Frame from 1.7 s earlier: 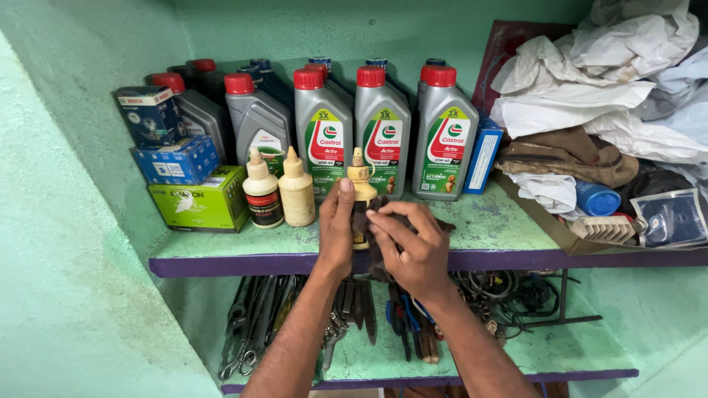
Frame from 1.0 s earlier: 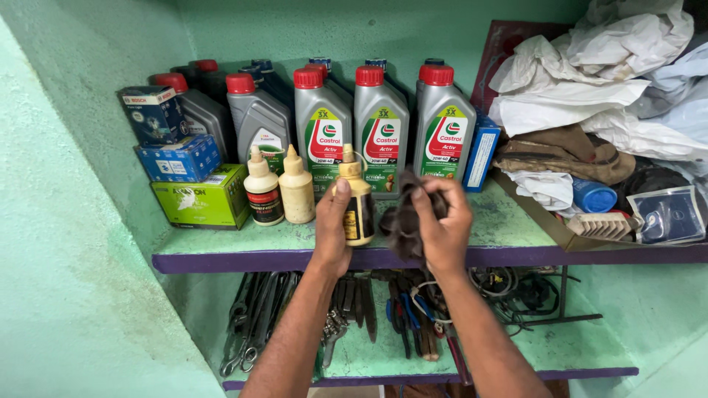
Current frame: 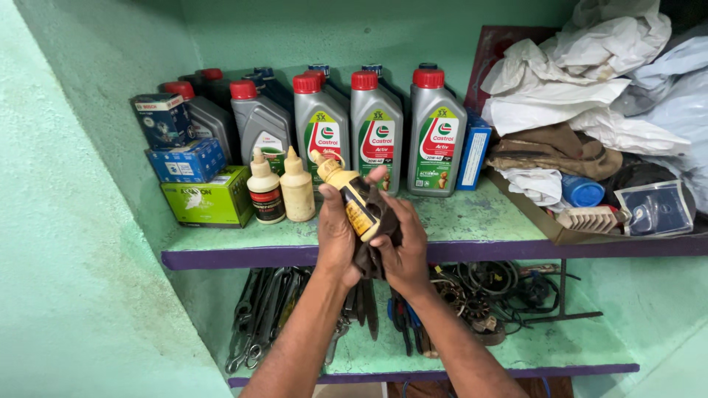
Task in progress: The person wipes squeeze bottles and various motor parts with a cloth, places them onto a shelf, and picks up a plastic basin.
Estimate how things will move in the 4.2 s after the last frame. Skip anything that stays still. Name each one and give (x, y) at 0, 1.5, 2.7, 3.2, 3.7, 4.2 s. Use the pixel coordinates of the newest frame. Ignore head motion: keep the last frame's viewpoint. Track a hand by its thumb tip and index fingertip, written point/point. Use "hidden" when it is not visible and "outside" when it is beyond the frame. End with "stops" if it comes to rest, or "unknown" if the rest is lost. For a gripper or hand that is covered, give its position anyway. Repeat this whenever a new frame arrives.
yellowish squeeze bottle with black and red label: (354, 201) (348, 199) (331, 192) stops
brown checked cloth: (377, 229) (460, 213) stops
left hand: (321, 188)/(378, 174) (376, 213)/(331, 188) (310, 222)/(304, 222) (312, 226)/(306, 225) (337, 257)/(322, 235) (400, 320)/(392, 296)
right hand: (371, 238)/(384, 195) (368, 216)/(369, 186) (333, 213)/(346, 173) (349, 218)/(359, 193) (411, 230)/(414, 219) (464, 343)/(462, 333)

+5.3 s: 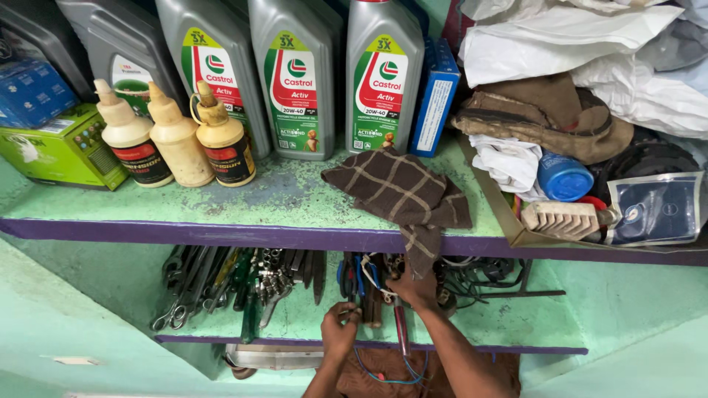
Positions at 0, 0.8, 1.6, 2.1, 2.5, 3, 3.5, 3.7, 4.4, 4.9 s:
brown checked cloth: (403, 195) (403, 195) (403, 195) (403, 195) (403, 195) (383, 188) (300, 187) (276, 183) (322, 188) (292, 187)
stator coil with cable and yellow connector: (395, 271) (390, 274) (296, 338) (244, 357) (210, 272) (246, 192) (243, 191) (234, 199) (244, 188) (250, 184)
left hand: (358, 309)/(353, 304) (371, 307)/(359, 293) (233, 310)/(292, 297) (248, 371)/(273, 286) (202, 272)/(241, 233) (235, 203)/(256, 153) (227, 150)/(276, 157) (215, 137)/(285, 161) (222, 133)/(271, 150) (239, 127)/(301, 159)
right hand: (386, 283)/(409, 251) (381, 284)/(401, 248) (294, 368)/(279, 306) (259, 389)/(212, 338) (305, 305)/(300, 207) (385, 215)/(394, 168) (302, 179)/(322, 164) (254, 235)/(233, 202) (300, 183)/(303, 166) (279, 214)/(258, 187)

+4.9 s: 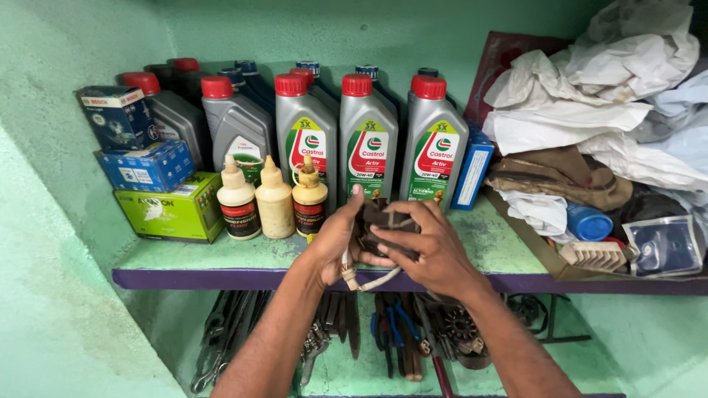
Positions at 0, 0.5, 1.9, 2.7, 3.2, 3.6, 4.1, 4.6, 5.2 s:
brown checked cloth: (395, 229) (400, 225) (427, 260) (411, 239) (390, 243) (377, 243) (435, 236) (408, 260) (414, 253)
left hand: (358, 185)/(394, 209) (360, 189)/(392, 209) (365, 193)/(390, 207) (367, 202)/(378, 204) (371, 207)/(382, 209) (368, 209)/(379, 211) (377, 215)/(377, 204) (388, 245)/(389, 228) (385, 244)/(387, 225)
right hand: (388, 249)/(376, 228) (383, 238)/(379, 219) (408, 234)/(403, 216) (411, 243)/(383, 229) (397, 243)/(381, 230) (379, 236)/(383, 232) (456, 174)/(445, 155) (384, 213)/(375, 200) (400, 220)/(393, 202)

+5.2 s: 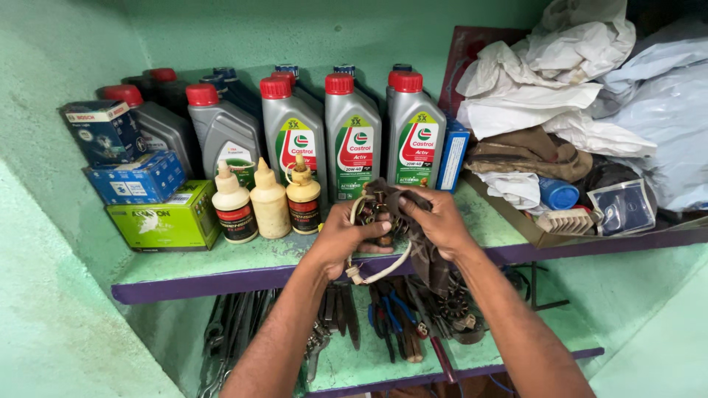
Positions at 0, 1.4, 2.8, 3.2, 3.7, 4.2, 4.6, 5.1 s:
brown checked cloth: (418, 230) (342, 271) (463, 269) (447, 271) (452, 281) (431, 319) (438, 327) (414, 337)
stator coil with cable and yellow connector: (376, 214) (368, 210) (389, 219) (393, 221) (392, 235) (376, 245) (359, 246) (344, 259)
left hand: (387, 228)/(387, 210) (349, 181)/(379, 198) (398, 248)/(387, 198) (411, 253)/(397, 187) (400, 238)/(399, 202) (398, 195)/(367, 217) (389, 204)/(359, 214) (375, 217)/(343, 227)
right hand: (398, 205)/(390, 189) (343, 281)/(346, 261) (449, 226)/(445, 202) (424, 232)/(422, 198) (422, 231)/(424, 208) (413, 239)/(409, 245) (417, 258)/(394, 257) (399, 268)/(376, 277)

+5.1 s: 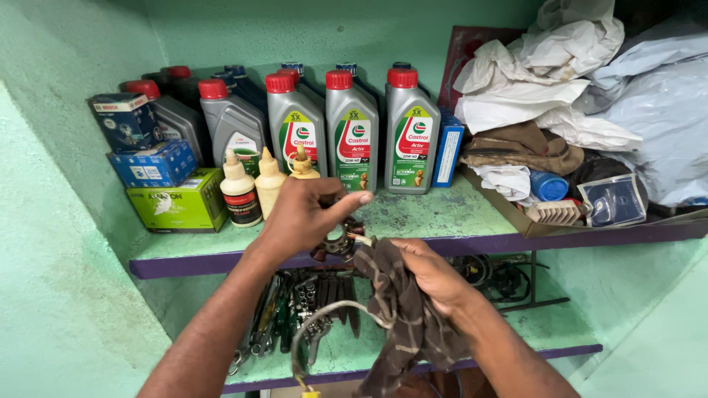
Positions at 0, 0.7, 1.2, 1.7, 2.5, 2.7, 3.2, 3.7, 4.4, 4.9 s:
brown checked cloth: (404, 312) (413, 304) (446, 248) (410, 271) (426, 278) (427, 286) (475, 256) (408, 269) (400, 257) (414, 250)
stator coil with cable and yellow connector: (337, 237) (321, 234) (369, 205) (391, 203) (406, 213) (407, 217) (404, 218) (399, 216) (385, 210) (398, 207)
left hand: (365, 198)/(337, 209) (320, 193)/(319, 212) (378, 208)/(372, 180) (323, 229)/(320, 212) (393, 317)/(391, 286) (382, 313)/(386, 278) (319, 252)/(342, 236) (331, 251)/(342, 244) (363, 257)/(351, 240) (362, 256)/(350, 239)
right hand: (390, 248)/(370, 258) (404, 257)/(391, 266) (426, 209)/(417, 214) (422, 216)/(410, 209) (435, 229)/(424, 218) (433, 232)/(432, 227) (460, 230)/(470, 212) (381, 264)/(370, 241) (395, 209)/(392, 201) (401, 258)/(386, 235)

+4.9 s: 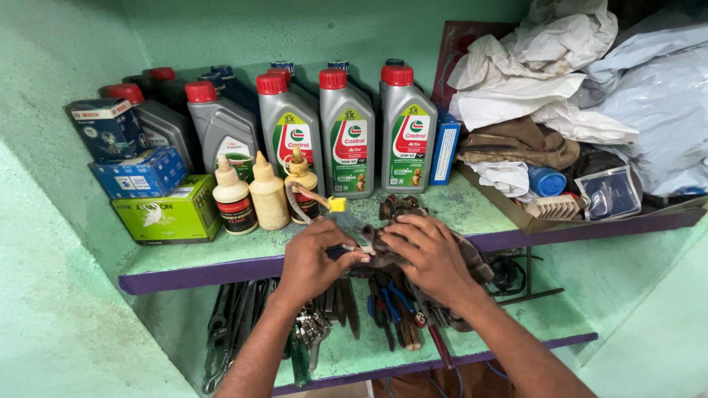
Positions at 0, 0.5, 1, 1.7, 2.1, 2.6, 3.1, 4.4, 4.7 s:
brown checked cloth: (415, 252) (426, 249) (431, 250) (469, 296) (477, 284) (399, 188) (352, 200) (370, 205) (371, 203)
stator coil with cable and yellow connector: (400, 210) (398, 210) (406, 207) (418, 207) (411, 209) (382, 219) (421, 209) stops
left hand: (363, 261)/(349, 244) (364, 259)/(349, 244) (364, 258)/(352, 241) (335, 223)/(317, 182) (348, 211)/(343, 186) (332, 141)/(325, 151) (310, 124)/(315, 137) (346, 154)/(329, 159) (353, 195)/(325, 176)
right hand: (402, 261)/(386, 237) (418, 248)/(411, 231) (442, 262)/(431, 238) (479, 273)/(475, 258) (500, 254)/(489, 249) (416, 156)/(406, 137) (343, 164)/(330, 149) (368, 166)/(359, 168) (369, 167)/(358, 157)

